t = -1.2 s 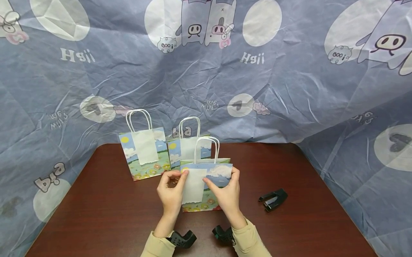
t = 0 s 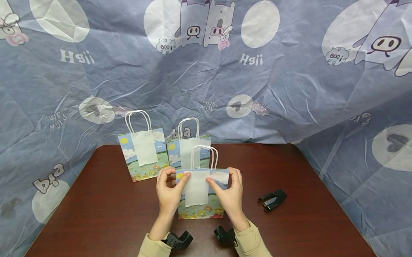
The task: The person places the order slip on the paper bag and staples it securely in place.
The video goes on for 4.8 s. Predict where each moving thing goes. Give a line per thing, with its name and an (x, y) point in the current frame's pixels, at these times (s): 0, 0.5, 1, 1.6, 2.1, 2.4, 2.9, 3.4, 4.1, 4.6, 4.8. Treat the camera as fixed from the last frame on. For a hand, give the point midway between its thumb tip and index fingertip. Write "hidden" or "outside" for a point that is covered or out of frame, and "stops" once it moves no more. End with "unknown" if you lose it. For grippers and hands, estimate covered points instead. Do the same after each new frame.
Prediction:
left hand: (188, 174) (192, 176) (194, 177) stops
right hand: (219, 177) (219, 176) (218, 177) (218, 178) (239, 176) (252, 179) (280, 185) (290, 187) (288, 190) stops

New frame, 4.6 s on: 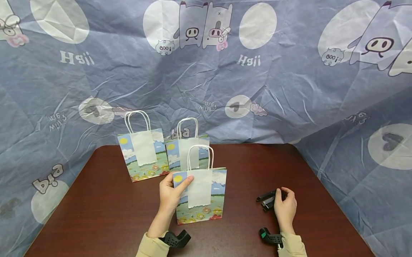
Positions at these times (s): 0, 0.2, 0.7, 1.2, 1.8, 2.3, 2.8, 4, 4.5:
black stapler: (271, 200) (271, 200) (271, 200) (270, 200) (268, 197) (265, 196) (261, 194) (252, 180) (246, 175)
right hand: (286, 189) (286, 189) (284, 189) (284, 188) (281, 186) (280, 184) (274, 181) (259, 164) (250, 158)

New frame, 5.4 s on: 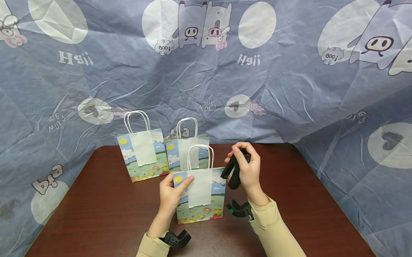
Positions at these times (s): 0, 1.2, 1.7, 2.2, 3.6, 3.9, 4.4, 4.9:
black stapler: (236, 168) (213, 164) (207, 161) (199, 161) stops
right hand: (238, 148) (220, 142) (214, 139) (206, 141) (202, 144) (202, 144) (200, 145) (208, 145)

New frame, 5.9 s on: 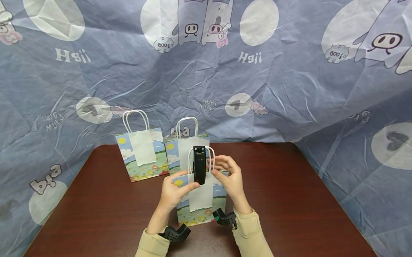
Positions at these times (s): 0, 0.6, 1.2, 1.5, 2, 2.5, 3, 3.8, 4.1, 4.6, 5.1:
black stapler: (200, 165) (199, 166) (200, 167) (201, 167) (200, 166) (201, 167) (199, 168) (200, 167) (201, 166) (206, 163) (209, 165)
left hand: (200, 177) (200, 179) (201, 181) (201, 182) (201, 182) (201, 181) (199, 180) (199, 181) (197, 179) (193, 180) (190, 179)
right hand: (218, 164) (209, 176) (209, 180) (209, 180) (209, 181) (209, 181) (212, 179) (211, 183) (212, 181) (215, 178) (219, 179)

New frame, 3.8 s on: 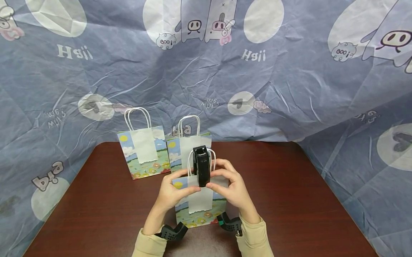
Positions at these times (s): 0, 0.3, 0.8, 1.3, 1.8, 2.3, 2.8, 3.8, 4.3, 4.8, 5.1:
landscape-print paper bag: (200, 201) (200, 200) (200, 199) (198, 200) (198, 199) (187, 196) (164, 192) (127, 187) (114, 189) (106, 191) (106, 190)
white order slip: (200, 194) (200, 194) (200, 192) (197, 193) (198, 191) (187, 189) (163, 185) (127, 181) (114, 183) (106, 186) (107, 185)
black stapler: (202, 166) (203, 165) (208, 162) (211, 164) (218, 166) (231, 161) (246, 157) (259, 162) (259, 168) (258, 172) (258, 174)
left hand: (201, 180) (199, 179) (195, 179) (192, 178) (191, 177) (178, 175) (152, 173) (110, 173) (95, 176) (86, 178) (85, 177)
right hand: (213, 182) (214, 181) (217, 178) (221, 179) (225, 180) (238, 177) (254, 173) (269, 174) (269, 178) (269, 180) (269, 182)

